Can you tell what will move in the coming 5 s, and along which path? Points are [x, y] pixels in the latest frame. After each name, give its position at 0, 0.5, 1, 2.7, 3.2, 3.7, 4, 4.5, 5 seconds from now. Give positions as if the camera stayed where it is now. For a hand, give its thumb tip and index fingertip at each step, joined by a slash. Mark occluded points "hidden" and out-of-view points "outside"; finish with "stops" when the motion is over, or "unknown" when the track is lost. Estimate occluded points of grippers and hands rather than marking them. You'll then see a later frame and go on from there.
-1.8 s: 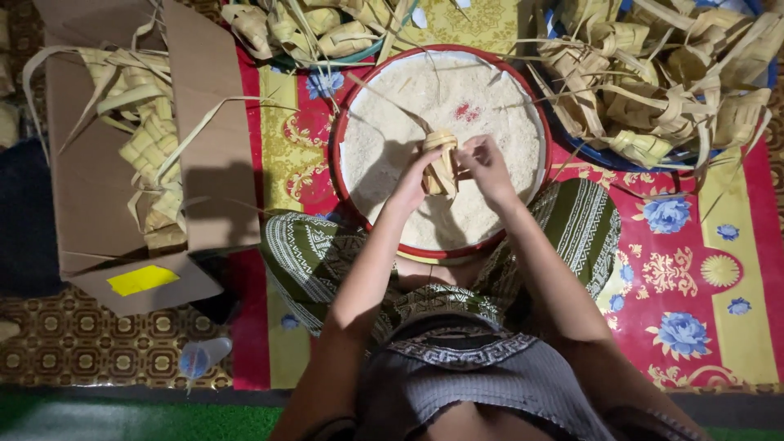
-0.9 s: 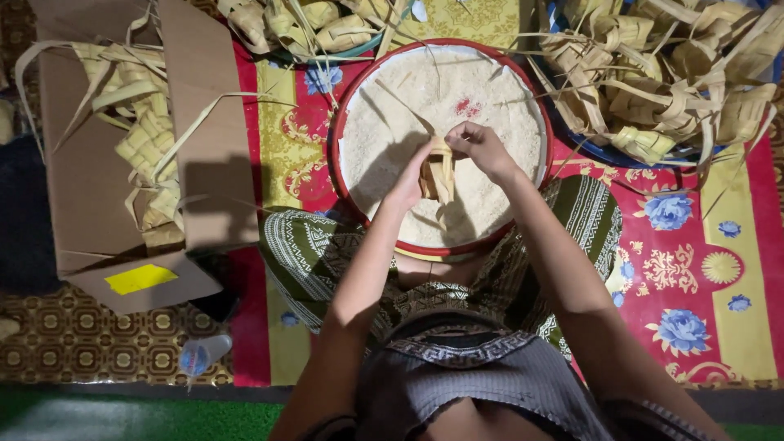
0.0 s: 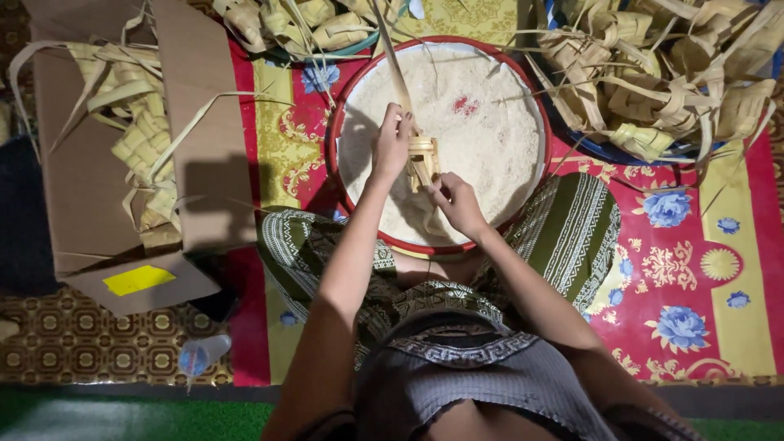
open cardboard box with yellow label: [141, 151] [141, 151] [141, 151] [141, 151] [126, 165] [146, 174] [155, 189] [161, 149] [161, 149]
large woven palm-leaf ketupat pouch: hidden hidden hidden [156, 233] [156, 233] [156, 233] [156, 233] [156, 233] [181, 230]
left hand: [410, 116]/[409, 120] [430, 127]/[428, 130] [443, 165]/[437, 141] [324, 181]/[316, 176] [211, 187]/[179, 194] [233, 208]/[214, 209] [225, 215]/[201, 204] [70, 170]/[60, 161] [174, 195]/[155, 183]
right hand: [428, 187]/[435, 193] [434, 130]/[435, 139] [423, 123]/[430, 133] [470, 185]/[464, 161] unknown

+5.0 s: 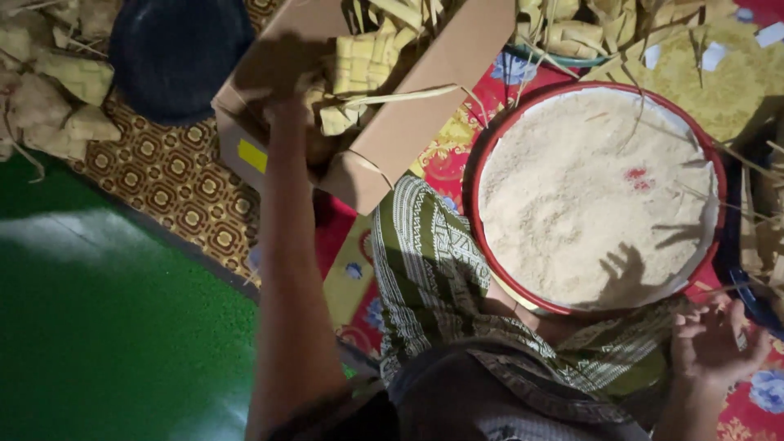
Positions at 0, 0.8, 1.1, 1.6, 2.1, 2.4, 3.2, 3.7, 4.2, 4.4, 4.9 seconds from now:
large woven palm-leaf ketupat pouch: [306, 150] [317, 153] [281, 108] [504, 78] [643, 222] [674, 230] [649, 234] [611, 232] [625, 231] [620, 229] [591, 222]
left hand: [314, 113]/[302, 92] [312, 123]/[303, 111] [266, 72]/[262, 66] [490, 120]/outside [628, 250]/[623, 179] [670, 233]/[667, 183] [652, 239]/[636, 229] [598, 201]/[582, 201] [623, 221]/[625, 202] [633, 233]/[622, 193] [580, 225]/[603, 194]
right hand: [762, 328]/[734, 307] [741, 312]/[722, 294] [734, 301]/[713, 291] [627, 249]/[625, 235] [638, 249]/[678, 212] [656, 254]/[725, 235] [619, 242]/[673, 235] [592, 248]/[644, 237] [597, 246]/[653, 235] [595, 243]/[651, 235] [561, 271]/[606, 233]

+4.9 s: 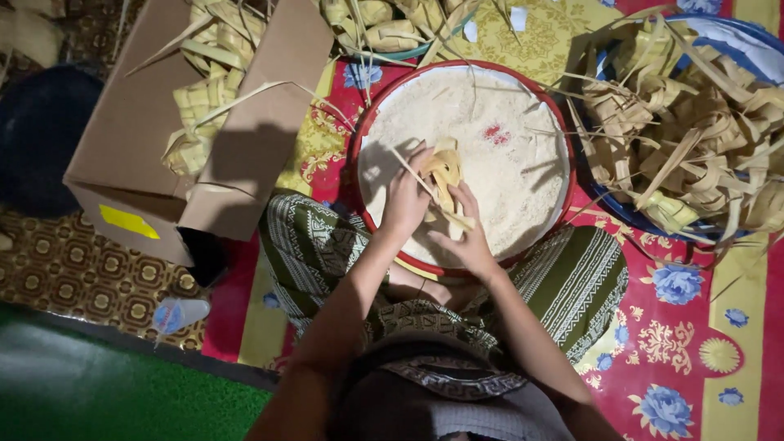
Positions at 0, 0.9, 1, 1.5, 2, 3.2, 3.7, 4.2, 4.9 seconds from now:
large woven palm-leaf ketupat pouch: [441, 181] [443, 200] [445, 202] [444, 200] [453, 195] [442, 205] [437, 204] [432, 209] [419, 186]
left hand: [430, 186]/[432, 152] [432, 205]/[441, 184] [435, 207]/[443, 187] [440, 216]/[449, 204] [451, 199]/[464, 187] [438, 179]/[443, 178] [442, 191]/[442, 167] [413, 201]/[422, 213] [396, 181]/[423, 184]
right hand: [427, 232]/[448, 185] [461, 289]/[428, 276] [463, 292]/[423, 277] [444, 228]/[449, 193] [452, 215]/[467, 189] [454, 190]/[452, 181] [453, 186]/[452, 177] [449, 187]/[447, 176] [449, 198]/[452, 189]

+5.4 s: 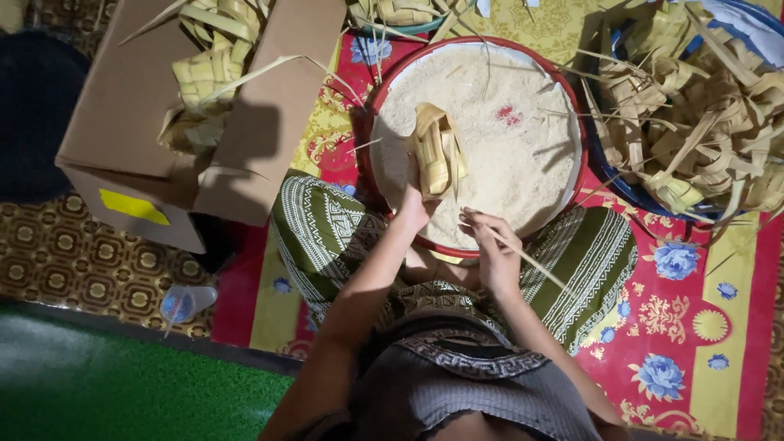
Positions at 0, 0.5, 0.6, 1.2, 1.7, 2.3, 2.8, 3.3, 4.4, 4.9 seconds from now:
large woven palm-leaf ketupat pouch: [435, 151] [439, 146] [441, 147] [443, 159] [448, 158] [447, 162] [466, 167] [465, 179] [462, 186] [453, 183]
left hand: [408, 154]/[439, 158] [413, 143]/[449, 149] [420, 142]/[455, 150] [422, 159]/[454, 166] [436, 166]/[460, 175] [419, 156]/[445, 158] [442, 164]/[426, 150] [459, 168]/[455, 146] [483, 176]/[470, 158] [475, 167]/[458, 155]
right hand: [481, 222]/[477, 217] [467, 219]/[468, 226] [458, 219]/[458, 227] [460, 218]/[463, 227] [476, 209]/[479, 214] [491, 215]/[517, 199] [455, 203]/[511, 161] [449, 213]/[493, 169] [441, 215]/[467, 178] [442, 215]/[457, 182]

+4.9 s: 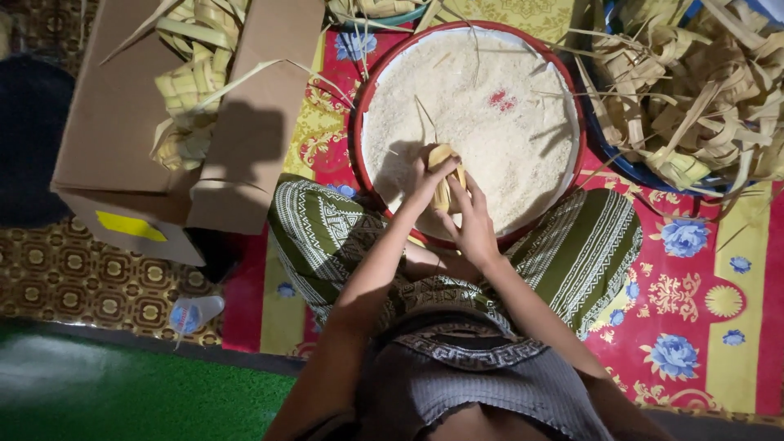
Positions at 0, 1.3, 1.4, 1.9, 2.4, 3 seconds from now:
left hand: [467, 159]/[449, 147] [459, 157]/[453, 154] [458, 157]/[452, 154] [462, 155]/[450, 138] [486, 187]/[472, 149] [477, 165]/[464, 143]
right hand: [436, 211]/[448, 176] [448, 203]/[461, 179] [448, 203]/[461, 179] [474, 193]/[472, 170] [472, 186]/[475, 164] [464, 202]/[465, 193]

